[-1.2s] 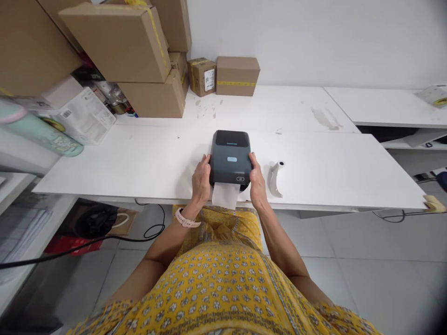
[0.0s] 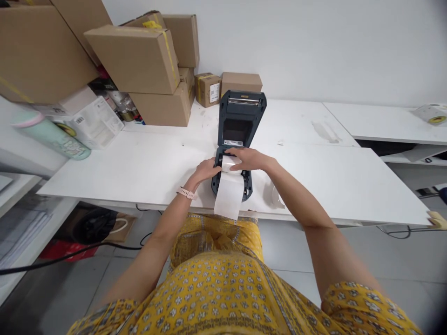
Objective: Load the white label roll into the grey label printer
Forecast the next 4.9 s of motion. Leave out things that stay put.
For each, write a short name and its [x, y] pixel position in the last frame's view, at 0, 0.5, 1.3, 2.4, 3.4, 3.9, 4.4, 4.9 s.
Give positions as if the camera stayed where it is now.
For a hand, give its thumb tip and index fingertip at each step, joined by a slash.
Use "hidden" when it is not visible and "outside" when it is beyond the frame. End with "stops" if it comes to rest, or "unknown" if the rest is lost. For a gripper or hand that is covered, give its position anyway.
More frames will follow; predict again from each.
large wide white label roll: [232, 164] [238, 160] [262, 167] stops
small narrow white label roll: [275, 191] [275, 191] [275, 191] [229, 174] [231, 171] [231, 173] stops
left hand: [219, 169]/[220, 165] [217, 169]/[220, 164] [217, 169]/[220, 164] [217, 169]/[221, 162] [221, 167]/[220, 162] [224, 169]/[227, 165] [227, 176]/[229, 171] [229, 181]/[229, 170]
right hand: [229, 169]/[223, 153] [242, 174]/[229, 144] [275, 172]/[270, 153] [228, 174]/[220, 167] [227, 176]/[222, 168] [225, 182]/[221, 168] [225, 184]/[222, 169] [231, 185]/[226, 167]

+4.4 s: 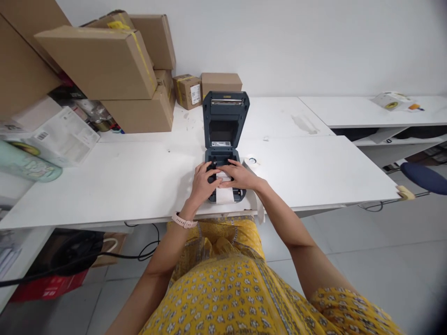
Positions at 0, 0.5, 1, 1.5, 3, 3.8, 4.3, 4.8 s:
grey label printer with hinged lid: [225, 146] [225, 146] [225, 150] [226, 172] [225, 172] [227, 168] [224, 153] [224, 150]
left hand: [219, 179]/[220, 173] [222, 183]/[220, 172] [225, 196]/[219, 173] [228, 206]/[194, 185] [233, 205]/[228, 216] [195, 175]/[200, 164] [212, 167]/[207, 156] [213, 172]/[209, 158]
right hand: [218, 188]/[213, 172] [225, 188]/[217, 170] [257, 95]/[238, 92] [243, 191]/[234, 181] [238, 186]/[230, 179] [245, 179]/[242, 159] [240, 103]/[238, 82] [223, 167]/[216, 168]

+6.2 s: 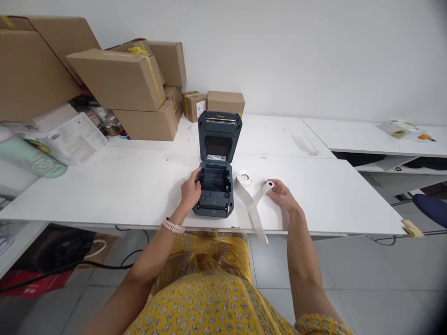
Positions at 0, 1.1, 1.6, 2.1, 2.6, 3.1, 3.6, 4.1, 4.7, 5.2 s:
grey label printer with hinged lid: [217, 164] [217, 164] [217, 164] [217, 164] [217, 164] [217, 164] [217, 164] [216, 177] [216, 185] [215, 186]
large wide white label roll: [244, 181] [245, 170] [215, 179] stops
left hand: [197, 183]/[200, 168] [197, 182]/[198, 167] [197, 182]/[197, 168] [197, 182]/[201, 170] [197, 181]/[201, 170] [207, 197]/[195, 181] [210, 201]/[196, 182] [210, 213]/[191, 190] [203, 200]/[197, 186] [205, 200]/[198, 188]
right hand: [267, 192]/[268, 182] [236, 173]/[242, 158] [213, 188]/[208, 171] [210, 188]/[206, 174] [205, 212]/[202, 193] [206, 213]/[205, 193] [254, 120]/[248, 111] [238, 168]/[227, 160] [224, 199]/[236, 185] [224, 200]/[235, 184]

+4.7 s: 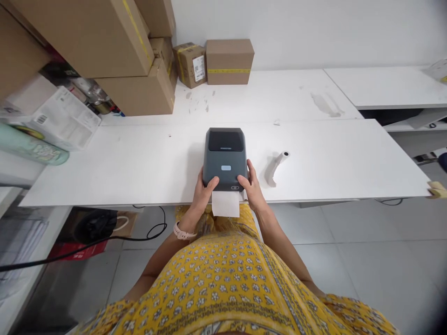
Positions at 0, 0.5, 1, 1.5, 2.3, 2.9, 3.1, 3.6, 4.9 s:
grey label printer with hinged lid: [226, 160] [226, 161] [226, 159] [226, 159] [225, 159] [225, 151] [224, 139] [226, 132] [226, 132]
large wide white label roll: [224, 155] [224, 155] [224, 155] [224, 155] [224, 155] [224, 155] [224, 155] [224, 156] [258, 150]
left hand: [216, 177]/[206, 162] [217, 176]/[207, 164] [212, 195]/[207, 189] [224, 200]/[223, 205] [199, 171]/[203, 159] [191, 141]/[193, 130] [206, 151]/[202, 143] [211, 161]/[207, 152] [207, 160]/[210, 151]
right hand: [238, 174]/[248, 158] [237, 175]/[247, 157] [238, 180]/[247, 158] [234, 181]/[228, 168] [249, 176]/[246, 158] [253, 128]/[252, 97] [250, 68]/[255, 50] [219, 149]/[215, 134] [294, 146]/[293, 128]

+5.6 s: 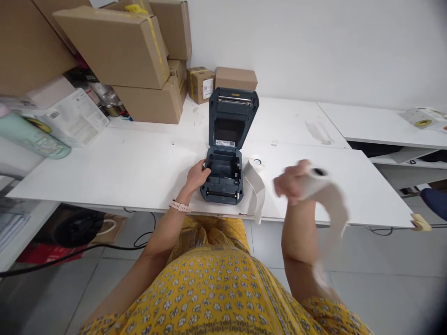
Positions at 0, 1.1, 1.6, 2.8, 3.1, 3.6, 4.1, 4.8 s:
grey label printer with hinged lid: [228, 146] [228, 146] [228, 146] [227, 152] [224, 170] stops
small narrow white label roll: [312, 181] [220, 176] stops
left hand: [208, 170]/[209, 161] [214, 168]/[212, 160] [220, 179]/[222, 164] [223, 196]/[222, 180] [219, 208]/[201, 187] [211, 183]/[202, 164] [206, 190]/[200, 179] [225, 208]/[223, 220]
right hand: [298, 181]/[269, 159] [222, 176]/[216, 172] [225, 175]/[218, 172] [262, 117]/[242, 112] [236, 189]/[230, 174] [233, 186]/[247, 169] [233, 187]/[247, 170] [232, 189]/[229, 179]

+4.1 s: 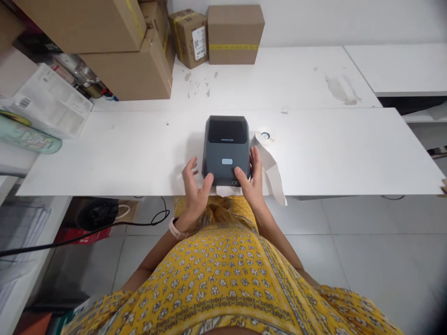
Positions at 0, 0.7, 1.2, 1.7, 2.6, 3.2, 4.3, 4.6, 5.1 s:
grey label printer with hinged lid: [226, 152] [225, 153] [225, 153] [226, 132] [227, 122] stops
small narrow white label roll: [225, 155] [225, 155] [225, 155] [225, 155] [225, 155] [225, 153] [309, 153] [296, 141] [289, 138]
left hand: [206, 175]/[200, 164] [229, 192]/[228, 204] [193, 166]/[201, 157] [208, 148]/[205, 137] [212, 151]/[206, 136] [208, 151]/[204, 134] [206, 151]/[207, 137] stops
right hand: [237, 169]/[252, 148] [236, 172]/[232, 161] [235, 171]/[231, 161] [259, 89]/[284, 41] [239, 111]/[236, 93] [221, 150]/[219, 150] [313, 159]/[304, 140] [294, 146]/[297, 137] [309, 134]/[316, 121]

